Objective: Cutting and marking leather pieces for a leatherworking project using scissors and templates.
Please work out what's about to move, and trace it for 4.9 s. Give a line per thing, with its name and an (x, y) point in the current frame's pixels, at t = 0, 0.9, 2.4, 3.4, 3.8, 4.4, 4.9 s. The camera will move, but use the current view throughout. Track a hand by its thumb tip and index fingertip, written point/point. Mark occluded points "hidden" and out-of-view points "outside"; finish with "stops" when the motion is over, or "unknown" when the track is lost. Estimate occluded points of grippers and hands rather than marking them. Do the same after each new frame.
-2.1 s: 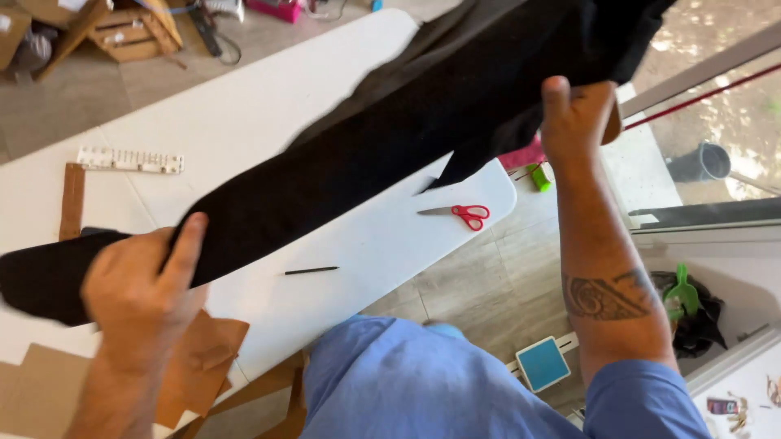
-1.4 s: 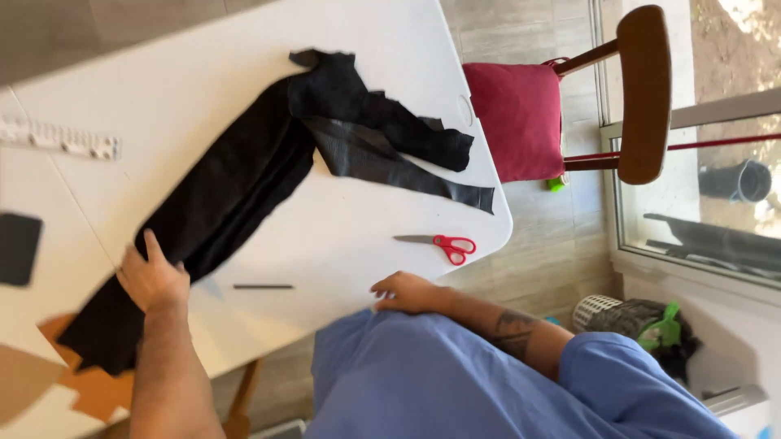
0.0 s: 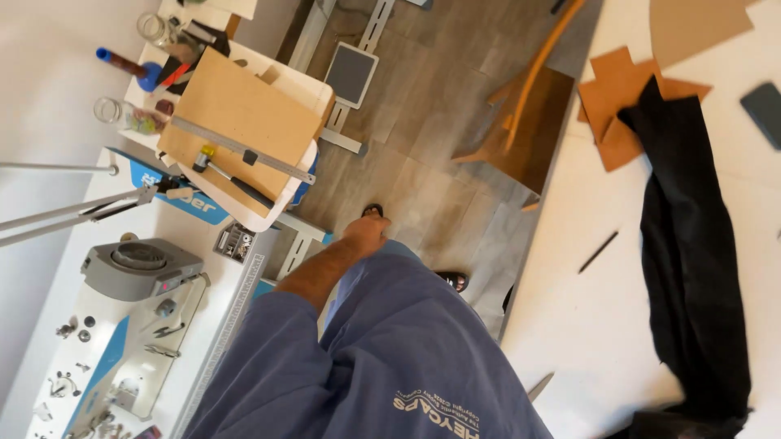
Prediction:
wooden board with mallet and ruler: (244, 128) (244, 128) (262, 133) (391, 126) (402, 138) (408, 143) (413, 148)
left hand: (385, 237)/(389, 223) (287, 214)/(278, 196) (260, 186)/(252, 194) (273, 162)/(266, 143) (268, 152)/(274, 136) (272, 145)/(273, 136) (278, 145)/(279, 133)
right hand: (663, 378)/(692, 371) (447, 225)/(456, 212) (307, 84)/(328, 98) (431, 74)/(445, 94) (448, 91)/(460, 113) (454, 97)/(466, 118) (461, 103)/(472, 125)

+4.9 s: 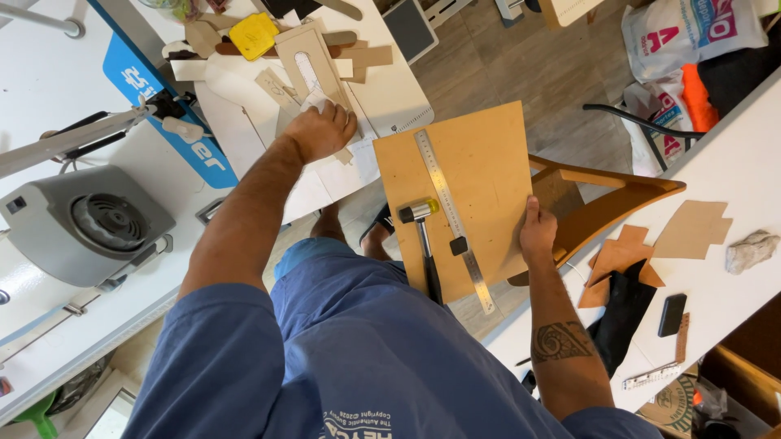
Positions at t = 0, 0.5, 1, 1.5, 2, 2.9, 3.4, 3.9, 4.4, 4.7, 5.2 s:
black leather piece: (622, 315) (622, 315) (622, 315) (622, 315) (622, 315) (622, 315) (622, 315) (622, 315) (535, 396) (547, 397) (547, 396)
wooden board with mallet and ruler: (458, 199) (440, 160) (322, 89) (306, 82) (329, 75) (329, 75) hidden hidden hidden hidden hidden
square paper template: (315, 100) (230, 70) (193, 184) (238, 205) (398, 226) (503, 340) (476, 429) (457, 417) (457, 420) (467, 423) (469, 416)
narrow white strip template: hidden (258, 56) (229, 173) (262, 200) (395, 221) (447, 350) (415, 421) outside stops
left hand: (338, 127)/(348, 116) (215, 84)/(219, 64) (165, 191)/(169, 182) (212, 210)/(218, 202) (390, 217)/(400, 211) (517, 347)/(526, 343) (491, 436)/outside (468, 424)/(480, 421) (508, 389)/(526, 398) (513, 381)/(530, 387) (520, 239)/(520, 237)
right hand: (532, 200)/(523, 219) (522, 156)/(514, 182) (412, 78)/(412, 102) (391, 69)/(390, 90) (420, 227)/(420, 211) (450, 382)/(450, 384) outside outside (463, 437)/(458, 432) (475, 437)/(465, 433) (466, 434)/(462, 429)

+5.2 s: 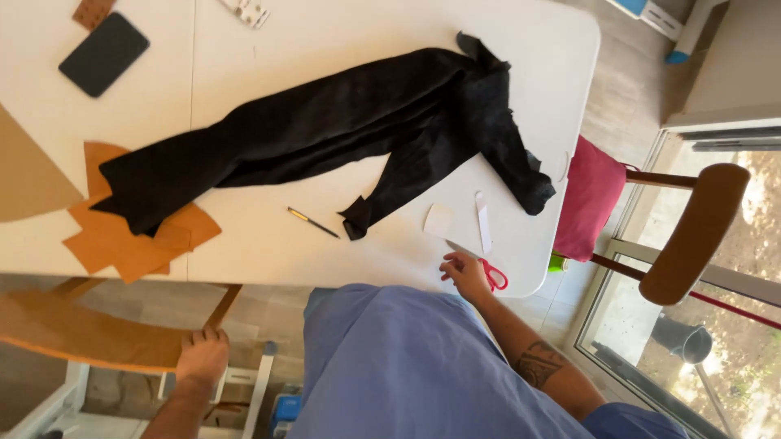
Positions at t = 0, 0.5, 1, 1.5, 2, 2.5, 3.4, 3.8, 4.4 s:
black pen: (314, 222) (314, 222) (314, 222) (314, 222) (314, 222) (314, 222) (314, 222) (314, 230) (415, 257)
light wooden chair: (110, 323) (158, 326) (293, 359) (338, 384) (339, 345) (339, 345) (339, 345) (339, 345) hidden
left hand: (217, 343)/(217, 328) (245, 346)/(248, 334) (350, 395)/(349, 375) (377, 372)/(373, 370) (310, 236)/(283, 218) (308, 232)/(284, 210) (299, 263)/(290, 248) (302, 237)/(322, 233) (384, 276)/(382, 264)
right hand: (444, 266)/(443, 262) (468, 289)/(466, 281) (529, 311)/(526, 303) (507, 308)/(506, 296) (482, 292)/(483, 265) (477, 289)/(479, 260) (483, 279)/(489, 268) (430, 280)/(435, 273) (423, 271)/(416, 261)

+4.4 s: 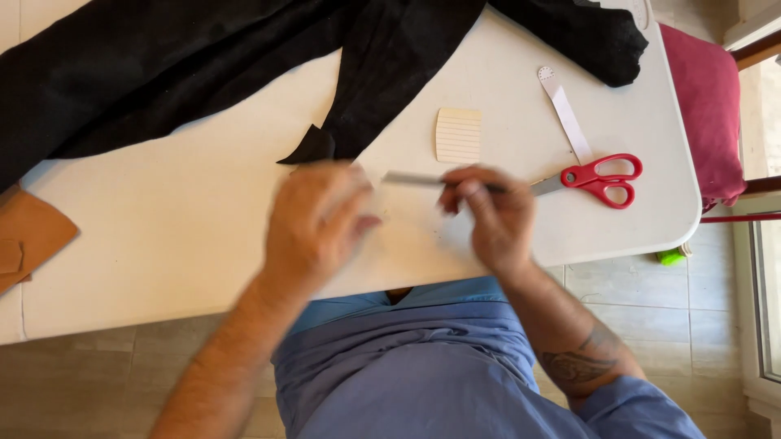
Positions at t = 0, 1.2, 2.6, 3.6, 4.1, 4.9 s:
black leather piece: (244, 55) (266, 63) (344, 127) (339, 144) (337, 147) (366, 83)
square paper template: (458, 135) (458, 135) (462, 146) (440, 236) (445, 215) (364, 130)
black pen: (442, 183) (389, 123) (469, 79) (436, 247) (514, 163) (374, 132)
left hand: (380, 213)/(368, 184) (224, 240)/(176, 227) (300, 225)/(285, 181) (238, 272)/(225, 235) (241, 278)/(227, 236) (336, 180)/(356, 82)
right hand: (462, 181)/(443, 176) (393, 163)/(398, 185) (452, 168)/(466, 132) (428, 264)/(444, 280) (467, 201)/(484, 219) (372, 146)/(381, 152)

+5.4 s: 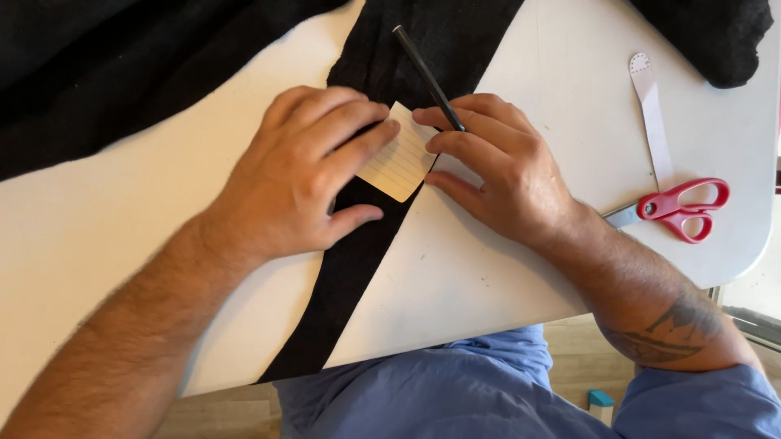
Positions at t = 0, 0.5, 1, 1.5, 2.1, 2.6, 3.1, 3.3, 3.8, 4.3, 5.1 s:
square paper template: (398, 152) (421, 146) (420, 148) (408, 148) (410, 151) (416, 149) (419, 149) (418, 150) (424, 151) (427, 146) (424, 132)
black pen: (430, 79) (470, 49) (467, 89) (522, 78) (561, 59) (484, 90) (484, 97) (481, 96) (475, 97) (566, 55) (538, 156)
left hand: (379, 218)/(391, 120) (383, 169)/(414, 124) (376, 157)/(378, 99) (414, 206)/(393, 127) (406, 204)/(413, 163) (402, 194)/(397, 121) (400, 186)/(398, 146) (400, 197)/(400, 145) (406, 195)/(412, 163) (434, 231)/(421, 168) (445, 220)/(448, 147)
right hand: (418, 168)/(436, 149) (439, 154)/(464, 135) (434, 170)/(451, 178) (471, 136)/(479, 72) (537, 104)/(496, 88) (496, 115)/(492, 74) (496, 118)/(489, 81) (494, 119)/(488, 82) (492, 123)/(483, 85) (532, 95)/(534, 82) (479, 135)/(484, 131)

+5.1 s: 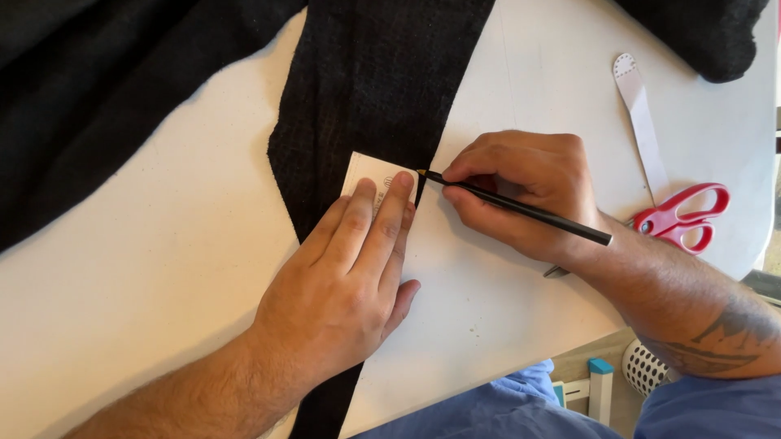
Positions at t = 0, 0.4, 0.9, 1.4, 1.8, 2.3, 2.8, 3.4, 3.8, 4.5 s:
black pen: (515, 207) (515, 211) (516, 216) (521, 205) (504, 207) (496, 196) (461, 188) (454, 179) (473, 123) (461, 146)
left hand: (418, 277)/(410, 197) (417, 291)/(410, 202) (418, 291)/(411, 200) (416, 292)/(413, 204) (420, 293)/(413, 201) (422, 296)/(410, 203) (427, 297)/(406, 217) (428, 296)/(407, 216) (434, 295)/(407, 200) (435, 300)/(411, 203)
right hand: (443, 186)/(449, 180) (442, 186)/(448, 183) (443, 188)/(449, 189) (446, 182)/(452, 184) (430, 188)/(435, 181) (419, 171)/(423, 177) (387, 165)/(394, 170) (380, 162)/(393, 164) (397, 132)/(388, 137) (378, 141)/(376, 143)

